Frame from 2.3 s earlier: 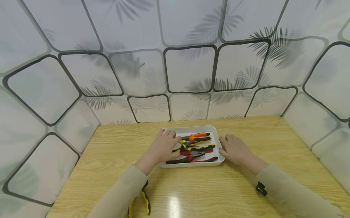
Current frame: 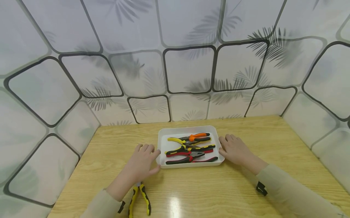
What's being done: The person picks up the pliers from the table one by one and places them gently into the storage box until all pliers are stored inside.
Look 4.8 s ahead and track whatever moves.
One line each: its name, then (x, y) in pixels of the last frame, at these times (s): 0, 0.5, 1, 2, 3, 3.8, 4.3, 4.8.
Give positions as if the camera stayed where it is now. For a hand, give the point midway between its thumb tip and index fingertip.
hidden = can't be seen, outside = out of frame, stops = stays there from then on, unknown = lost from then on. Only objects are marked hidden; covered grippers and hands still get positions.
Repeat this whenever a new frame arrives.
left hand: (159, 159) (155, 163) (153, 167) (145, 180) (141, 185) (144, 190) (141, 193) (140, 193)

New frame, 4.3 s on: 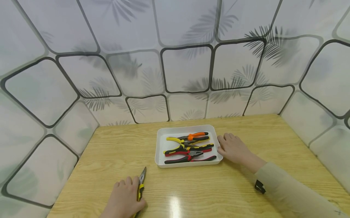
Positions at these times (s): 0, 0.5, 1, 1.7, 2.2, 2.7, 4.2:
yellow and black long-nose pliers: (141, 186) (140, 187) (140, 187) (141, 182) (143, 179) (144, 177) (156, 161)
left hand: (140, 193) (139, 192) (137, 190) (138, 184) (139, 183) (141, 179) (152, 163)

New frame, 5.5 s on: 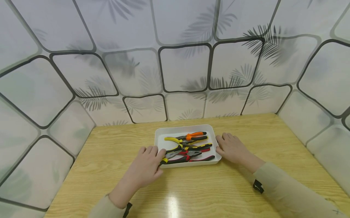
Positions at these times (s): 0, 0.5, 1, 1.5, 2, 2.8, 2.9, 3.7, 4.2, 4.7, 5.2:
yellow and black long-nose pliers: (165, 159) (168, 157) (172, 155) (177, 154) (179, 153) (182, 148) (182, 147) (183, 144) (183, 144) stops
left hand: (160, 162) (163, 160) (167, 158) (171, 157) (173, 155) (177, 149) (178, 148) (181, 144) (182, 142) stops

